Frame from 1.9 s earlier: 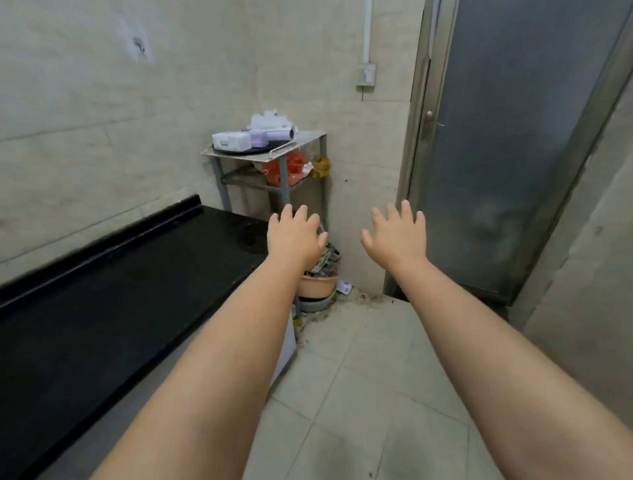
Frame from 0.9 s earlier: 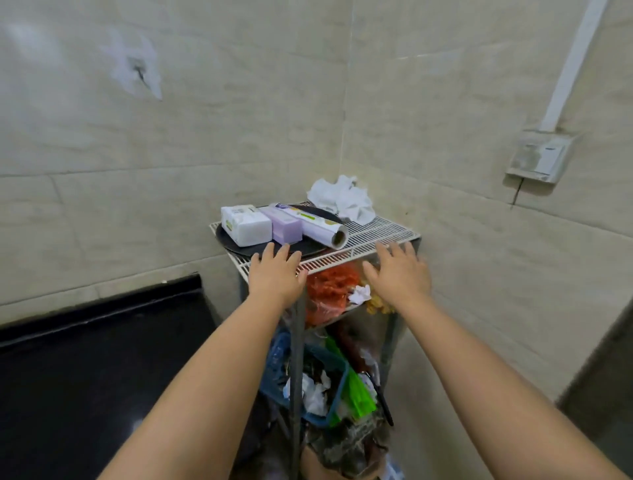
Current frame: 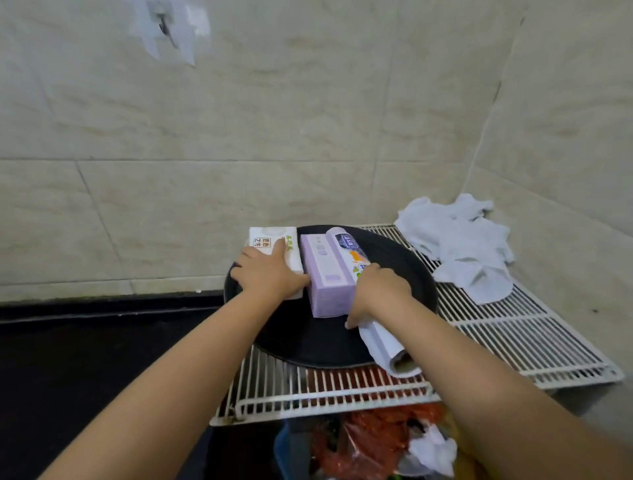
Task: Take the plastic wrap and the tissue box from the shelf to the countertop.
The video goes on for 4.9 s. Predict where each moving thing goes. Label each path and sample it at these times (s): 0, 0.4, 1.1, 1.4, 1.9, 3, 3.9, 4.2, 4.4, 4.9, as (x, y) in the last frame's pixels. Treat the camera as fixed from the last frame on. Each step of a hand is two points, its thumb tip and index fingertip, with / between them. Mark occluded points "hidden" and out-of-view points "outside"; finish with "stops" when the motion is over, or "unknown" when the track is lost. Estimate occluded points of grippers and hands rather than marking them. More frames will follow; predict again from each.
firm white tissue pack: (275, 255) (269, 261) outside outside outside outside stops
thick plastic wrap roll: (371, 297) (392, 294) (49, 334) outside outside outside stops
white cardboard wrap sleeve: (373, 300) (394, 296) (55, 337) outside outside outside stops
purple box: (326, 274) (326, 274) (326, 274) (326, 274) (326, 274) (326, 274) (321, 272) (321, 269) (275, 247) outside
left hand: (307, 276)/(277, 240) (282, 260)/(248, 238) outside outside outside (113, 349)/(145, 308) (266, 283)/(261, 282) (264, 287)/(258, 275) (218, 276)/(212, 263) outside
right hand: (346, 324)/(379, 269) (385, 309)/(408, 278) outside/(64, 324) outside outside (129, 389)/(183, 340) (310, 280)/(336, 260) (314, 270)/(338, 257) (267, 253)/(291, 235) outside

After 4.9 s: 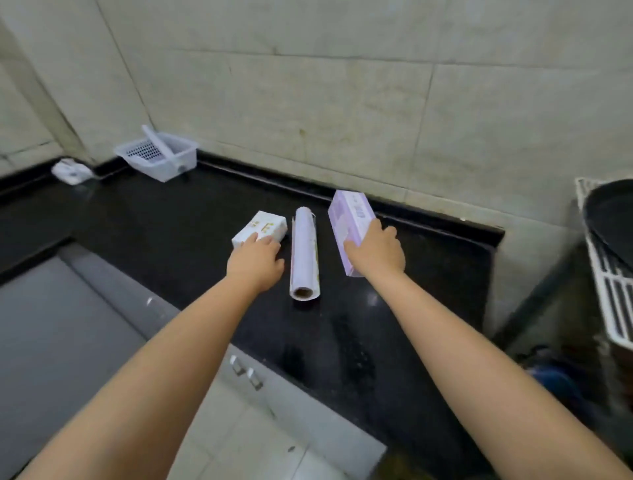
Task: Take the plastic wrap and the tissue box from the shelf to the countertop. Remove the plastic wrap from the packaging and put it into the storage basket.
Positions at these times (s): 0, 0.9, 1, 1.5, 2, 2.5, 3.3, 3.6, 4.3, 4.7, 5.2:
firm white tissue pack: (261, 231) (258, 229) (261, 230) (211, 216) (27, 201) outside stops
thick plastic wrap roll: (305, 253) (306, 257) (307, 258) (249, 230) (92, 202) (77, 214) (84, 217) (81, 215) (83, 177) (112, 122) (152, 146)
white cardboard wrap sleeve: (305, 257) (311, 266) (310, 267) (255, 239) (105, 211) (91, 224) (103, 230) (101, 230) (95, 219) stops
purple box: (353, 230) (364, 291) (364, 291) (364, 291) hidden hidden hidden hidden hidden hidden hidden
left hand: (280, 255)/(275, 248) (260, 237)/(252, 217) (272, 243)/(261, 219) (206, 223)/(200, 201) (23, 203)/(2, 187) outside (61, 204)/(68, 197) (58, 208)/(63, 197) (50, 186)/(49, 171) (94, 153)/(101, 157) (122, 159)/(127, 150)
right hand: (348, 239)/(370, 225) (287, 247)/(317, 231) (278, 257)/(313, 235) (225, 233)/(248, 219) (72, 206)/(87, 191) (64, 218)/(76, 201) (82, 226)/(80, 217) (73, 224)/(73, 215) (70, 190)/(83, 177) (107, 132)/(118, 120) (147, 154)/(158, 147)

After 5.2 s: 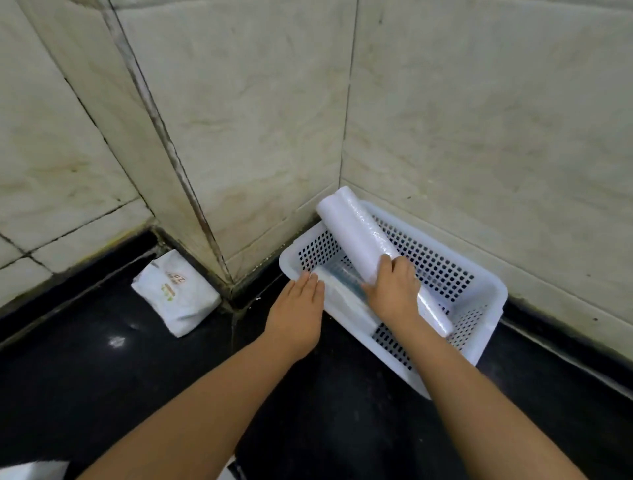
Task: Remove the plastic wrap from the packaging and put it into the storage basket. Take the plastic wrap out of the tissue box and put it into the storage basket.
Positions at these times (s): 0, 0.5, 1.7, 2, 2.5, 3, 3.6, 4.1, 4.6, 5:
thick plastic wrap roll: (368, 255) (383, 280) stops
left hand: (314, 304)/(318, 269) (412, 352)/(412, 316) unknown
right hand: (362, 281)/(383, 259) (507, 363)/(521, 322) unknown

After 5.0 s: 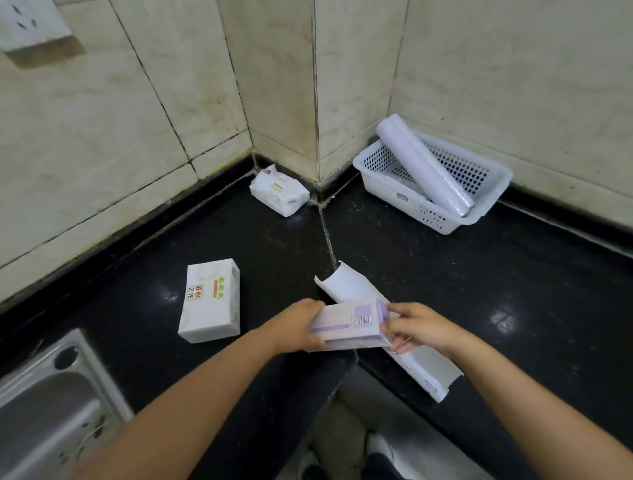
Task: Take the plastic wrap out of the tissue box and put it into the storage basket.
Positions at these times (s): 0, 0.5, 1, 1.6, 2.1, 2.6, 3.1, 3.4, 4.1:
purple box: (348, 326) (341, 325) (325, 318) (329, 336) (331, 307) (312, 228) (306, 173) (321, 143) (287, 255)
folded clear plastic bundle with blue stripe: hidden hidden hidden hidden hidden hidden (359, 160) (376, 129) (405, 232)
left hand: (330, 342)/(326, 313) (322, 346)/(321, 300) (318, 342)/(310, 299) (323, 358)/(314, 311) (299, 335)/(301, 302) (276, 253)/(274, 215) (279, 211)/(270, 166) (285, 180)/(281, 135) (273, 260)/(279, 226)
right hand: (377, 326)/(369, 316) (381, 322)/(380, 328) (378, 333)/(351, 302) (369, 342)/(362, 318) (379, 321)/(366, 305) (367, 233)/(353, 202) (341, 170)/(351, 137) (361, 126)/(373, 154) (427, 226)/(430, 225)

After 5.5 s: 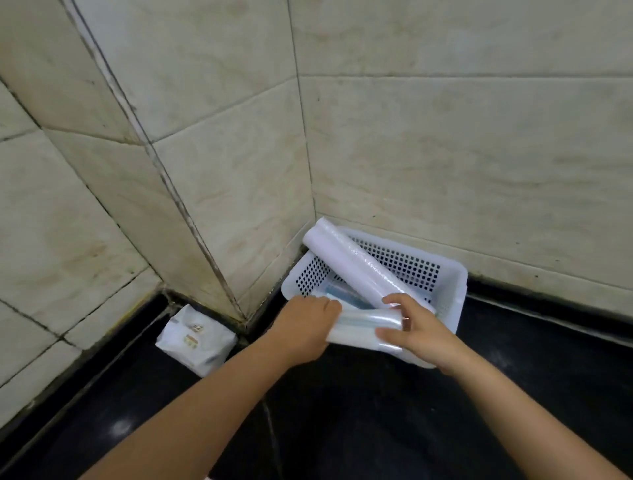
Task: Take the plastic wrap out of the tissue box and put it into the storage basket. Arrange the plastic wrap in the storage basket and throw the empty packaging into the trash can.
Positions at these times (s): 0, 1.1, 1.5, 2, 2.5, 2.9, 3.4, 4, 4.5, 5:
firm white tissue pack: outside outside outside outside outside outside (178, 329) (193, 342) (201, 337) (201, 337)
folded clear plastic bundle with blue stripe: (366, 329) (343, 303) (336, 306) (336, 306) (336, 306) (336, 306) (336, 306) (336, 306) (336, 306) (347, 306)
crumpled white tissue pack: (196, 340) (196, 340) (196, 340) (196, 340) (190, 343) (138, 399) (125, 396) (153, 393) (132, 382) (174, 367)
left hand: (328, 328)/(332, 310) (271, 333)/(267, 306) outside/(105, 467) outside outside outside (194, 314)/(155, 337) (151, 389)/(129, 397) (193, 357)/(175, 338) (320, 352)/(320, 329)
right hand: (373, 330)/(375, 308) (354, 313)/(364, 305) outside/(209, 449) outside (194, 375)/(201, 354) (131, 443)/(142, 411) (256, 366)/(256, 350) (208, 365)/(200, 344) (253, 350)/(251, 333) (371, 312)/(366, 304)

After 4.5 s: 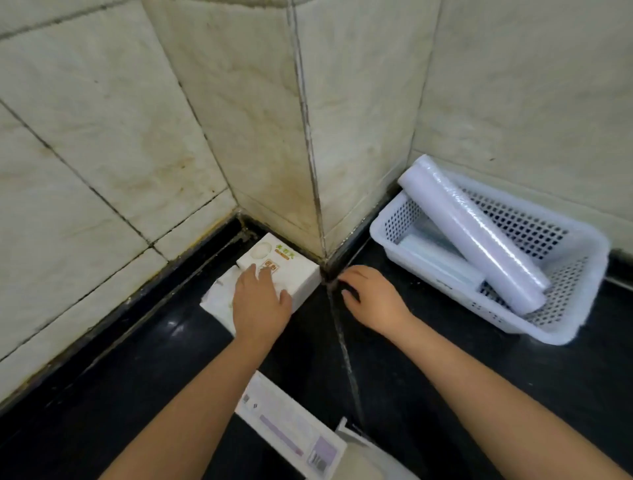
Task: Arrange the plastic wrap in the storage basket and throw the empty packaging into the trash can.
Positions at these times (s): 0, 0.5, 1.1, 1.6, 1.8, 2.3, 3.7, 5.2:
thick plastic wrap roll: (471, 240) (471, 240) (471, 240) (471, 240) (471, 240) (471, 240) (471, 240) (470, 225)
folded clear plastic bundle with blue stripe: (442, 259) (444, 260) (427, 260) (425, 258) (445, 248) (525, 241) (425, 260) (442, 259)
crumpled white tissue pack: (229, 300) (271, 293) stops
left hand: (280, 286)/(261, 264) (411, 304)/(415, 280) (403, 294)/(419, 276) (413, 265)/(414, 269) (416, 243)/(417, 256) (439, 259)/(446, 245) (395, 244)/(396, 250) (409, 238)/(403, 228)
right hand: (343, 290)/(339, 272) (479, 271)/(470, 261) (443, 272)/(438, 267) (445, 266)/(436, 254) (471, 254)/(459, 245) (539, 259)/(542, 260) (444, 275)/(440, 274) (469, 251)/(484, 232)

